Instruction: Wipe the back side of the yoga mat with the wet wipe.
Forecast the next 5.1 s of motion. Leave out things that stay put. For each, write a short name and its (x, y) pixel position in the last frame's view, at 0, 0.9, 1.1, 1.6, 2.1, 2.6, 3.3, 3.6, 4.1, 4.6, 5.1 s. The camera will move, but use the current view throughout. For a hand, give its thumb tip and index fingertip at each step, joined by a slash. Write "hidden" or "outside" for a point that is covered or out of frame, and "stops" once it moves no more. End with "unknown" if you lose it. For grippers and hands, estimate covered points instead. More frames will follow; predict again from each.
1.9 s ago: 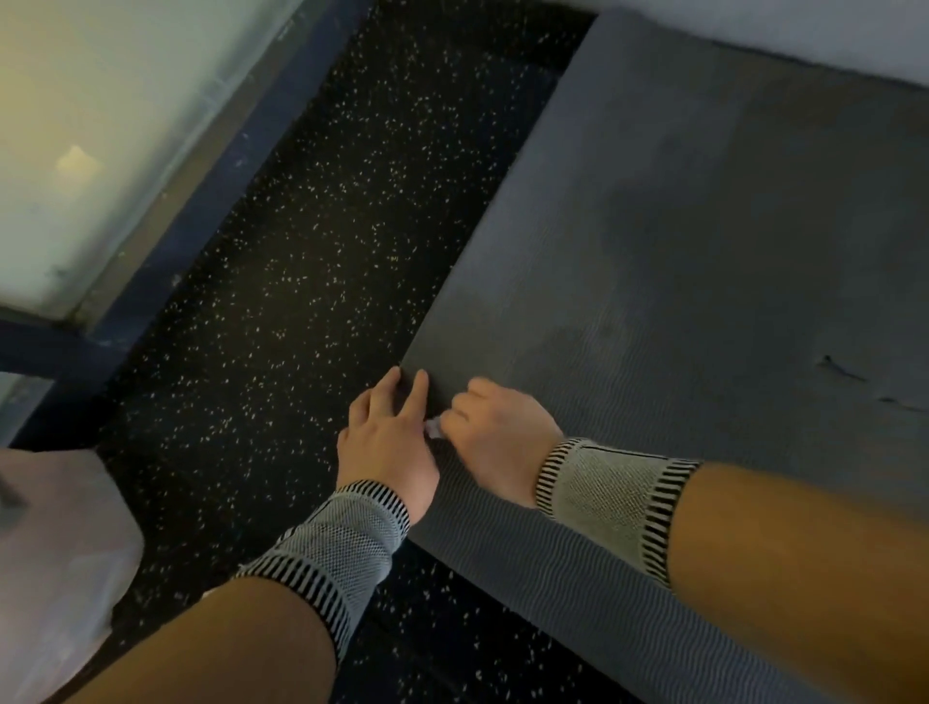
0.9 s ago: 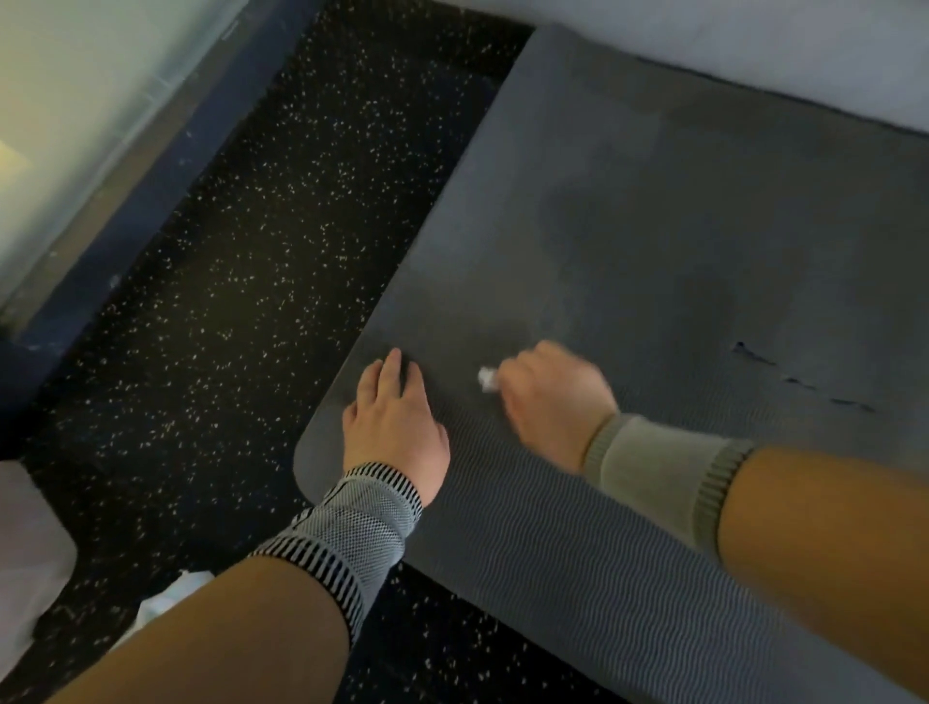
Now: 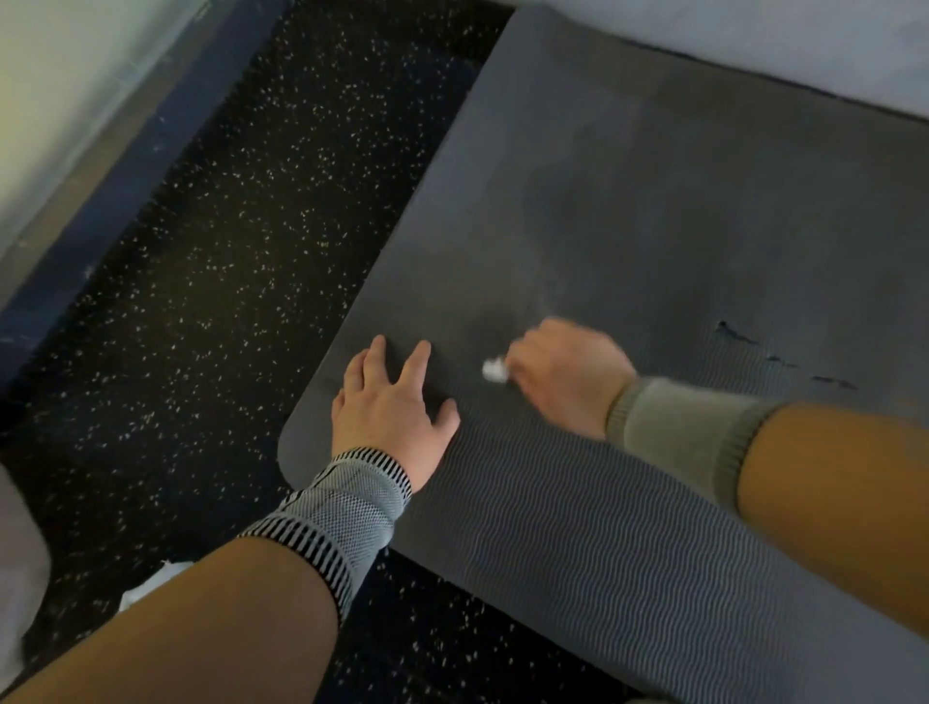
crumpled white wet wipe: (496, 370) (513, 327) (523, 300) (514, 292) (461, 353) (505, 248) (456, 274) (423, 318) (448, 237) (379, 321) (379, 268)
left hand: (452, 397)/(419, 334) (439, 376)/(423, 340) (439, 378)/(422, 341) (435, 375)/(422, 339) (430, 372)/(395, 322) (408, 367)/(396, 324) (411, 369)/(388, 322) (411, 368)/(390, 320) (395, 362)/(370, 318) (398, 367)/(365, 321) (362, 356)/(340, 305)
right hand: (520, 369)/(523, 369) (528, 340)/(534, 341) (542, 298)/(546, 300) (529, 296)/(534, 301) (482, 359)/(488, 360) (523, 245)/(529, 249) (471, 271)/(479, 275) (439, 316)/(445, 316) (468, 232)/(475, 236) (390, 319)/(394, 318) (391, 260)/(392, 258)

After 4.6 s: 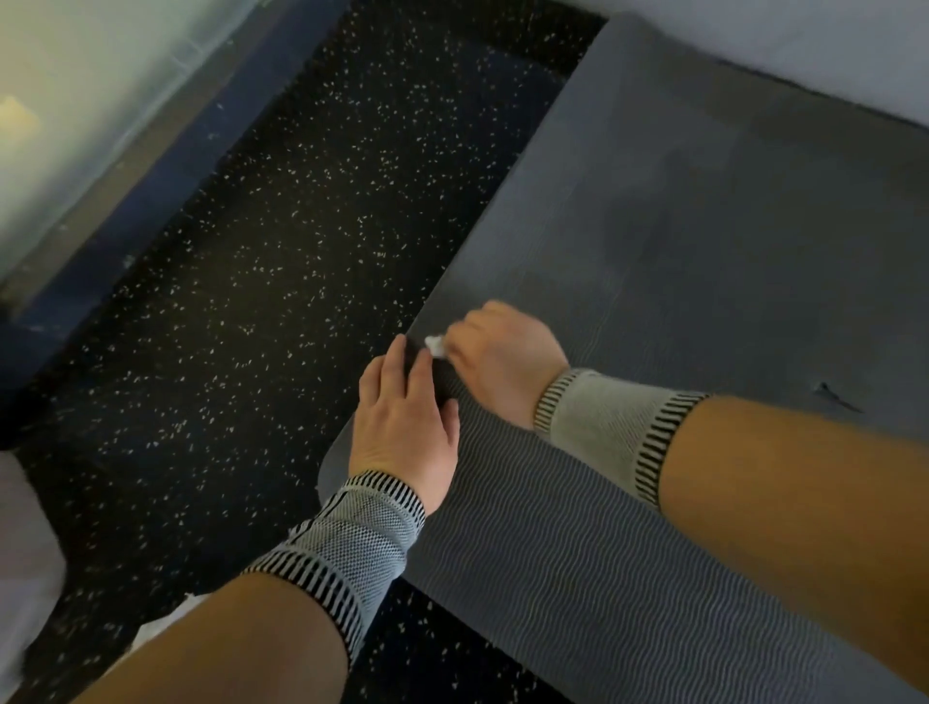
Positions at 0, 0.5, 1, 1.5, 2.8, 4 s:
crumpled white wet wipe: (437, 345) (440, 286) (450, 264) (434, 310) (526, 219) (579, 341)
left hand: (453, 397)/(420, 342) (415, 381)/(396, 324) (435, 382)/(393, 316) (466, 360)/(431, 302) (522, 351)/(502, 269) (560, 359)/(514, 274)
right hand: (451, 345)/(453, 343) (455, 279)/(454, 277) (464, 261)/(465, 267) (446, 311)/(444, 310) (547, 221)/(537, 219) (600, 343)/(593, 340)

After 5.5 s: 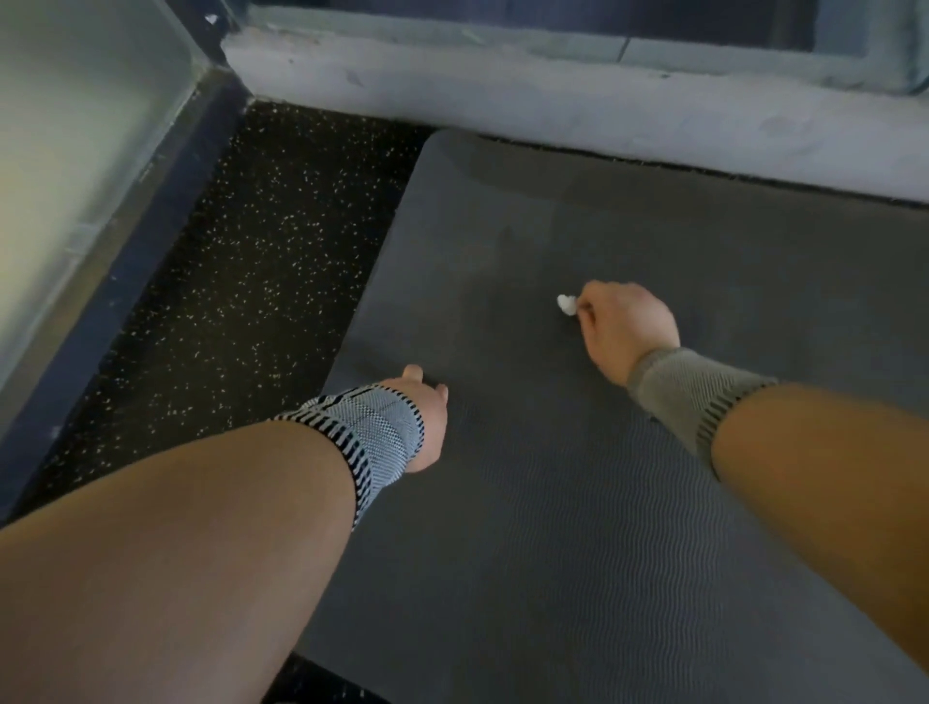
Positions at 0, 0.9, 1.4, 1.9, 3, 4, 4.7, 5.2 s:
crumpled white wet wipe: (569, 303) (465, 374) (454, 311) (468, 279) (445, 284) (385, 309) (365, 316) (397, 243)
left hand: (396, 440)/(435, 380) (416, 357)/(436, 360) (373, 325)/(383, 290) (365, 314)/(380, 284) (365, 326)/(371, 271) (355, 321)/(377, 276) (354, 321)/(369, 269) (357, 322)/(366, 266)
right hand: (588, 300)/(590, 308) (477, 381)/(485, 384) (465, 302)/(474, 306) (479, 280)/(485, 283) (454, 276)/(463, 280) (395, 301)/(402, 301) (374, 309)/(380, 310) (408, 235)/(411, 232)

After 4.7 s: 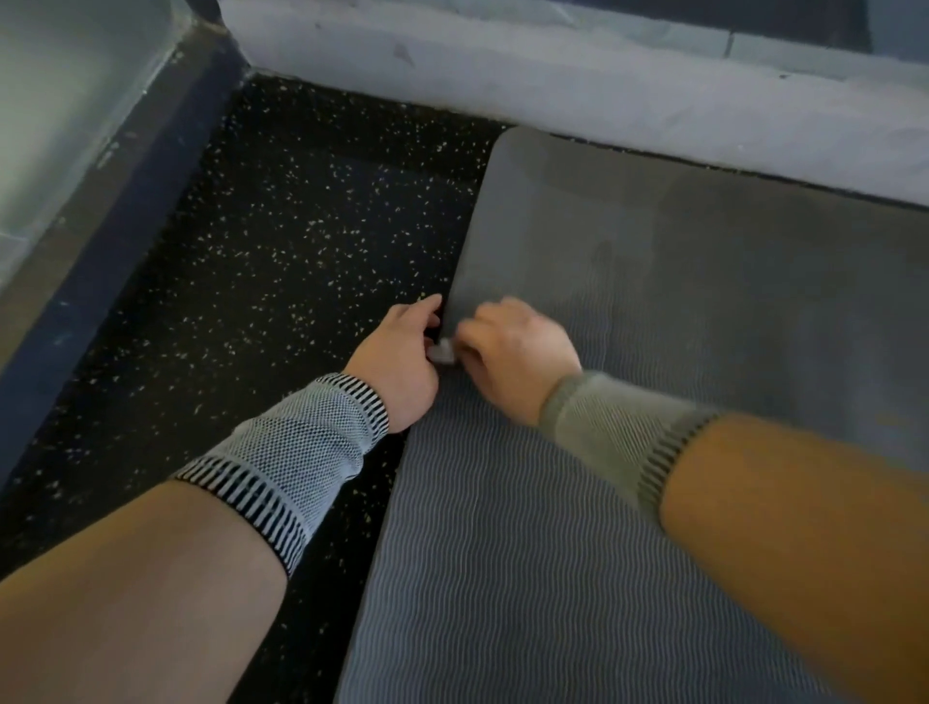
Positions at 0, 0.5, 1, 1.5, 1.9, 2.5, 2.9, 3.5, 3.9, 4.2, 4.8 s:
crumpled white wet wipe: (443, 351) (466, 256) (454, 284) (463, 283) (471, 298) (501, 284) (512, 305) (555, 251) (571, 248) (591, 270) (640, 358)
left hand: (426, 357)/(438, 290) (426, 358)/(430, 285) (456, 352)/(452, 288) (460, 353)/(457, 282) (459, 351)/(459, 284) (465, 351)/(474, 287) (467, 335)/(474, 283) (521, 337)/(527, 275) (523, 339)/(541, 283) (525, 340)/(547, 285) (566, 328)/(560, 283)
right hand: (459, 343)/(459, 342) (486, 247)/(482, 244) (471, 283)/(471, 291) (476, 278)/(473, 284) (483, 283)/(479, 285) (517, 281)/(522, 293) (530, 309)/(531, 313) (573, 237)/(573, 244) (594, 238)/(590, 237) (611, 257)/(608, 262) (664, 361)/(663, 367)

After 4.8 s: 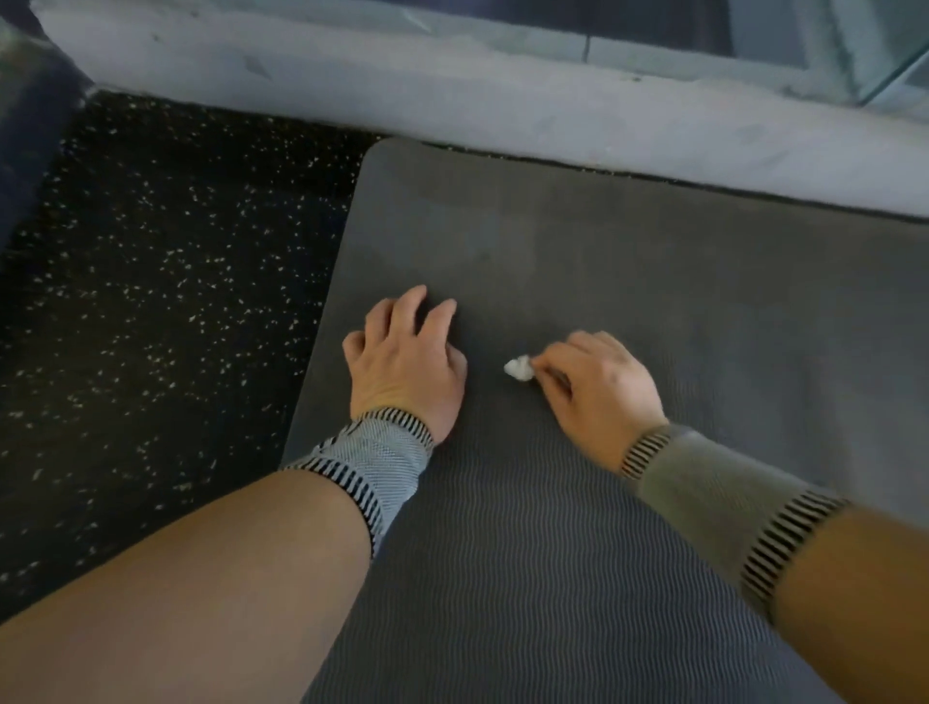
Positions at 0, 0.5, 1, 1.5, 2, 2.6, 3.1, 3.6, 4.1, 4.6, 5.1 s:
crumpled white wet wipe: (520, 369) (559, 305) (517, 272) (453, 317) (416, 250) (497, 255) (523, 177) (527, 192) (495, 221) (487, 158) (468, 182)
left hand: (449, 344)/(442, 297) (449, 343)/(442, 300) (440, 336)/(441, 300) (425, 340)/(421, 312) (426, 339)/(423, 306) (461, 315)/(448, 271) stops
right hand: (541, 371)/(543, 376) (580, 300)/(580, 300) (530, 270)/(535, 278) (470, 312)/(476, 321) (424, 230)/(428, 237) (517, 243)/(518, 248) (541, 164)/(541, 171) (547, 188)/(548, 195) (510, 208)/(511, 214) (507, 155)/(504, 159) (485, 175)/(484, 181)

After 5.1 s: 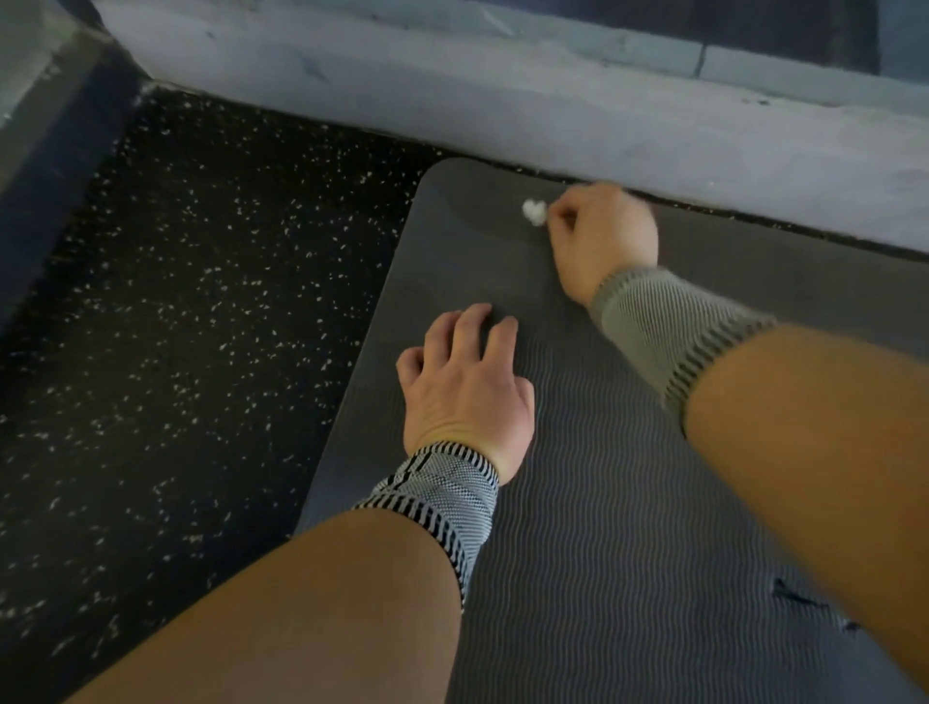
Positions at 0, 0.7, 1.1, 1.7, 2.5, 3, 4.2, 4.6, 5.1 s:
crumpled white wet wipe: (536, 212) (543, 195) (526, 280) (510, 227) (482, 255) (499, 165) (393, 233) (388, 306) (432, 251)
left hand: (517, 373)/(504, 319) (518, 376)/(503, 320) (472, 370)/(470, 312) (468, 369)/(468, 317) (464, 368)/(452, 333) (464, 371)/(451, 336) (465, 370)/(453, 333) (461, 375)/(446, 341) (455, 375)/(445, 351)
right hand: (557, 207)/(554, 211) (561, 190)/(561, 202) (541, 281)/(541, 283) (527, 213)/(530, 220) (500, 243)/(505, 245) (518, 154)/(523, 166) (402, 217)/(405, 222) (396, 295)/(388, 294) (444, 238)/(441, 237)

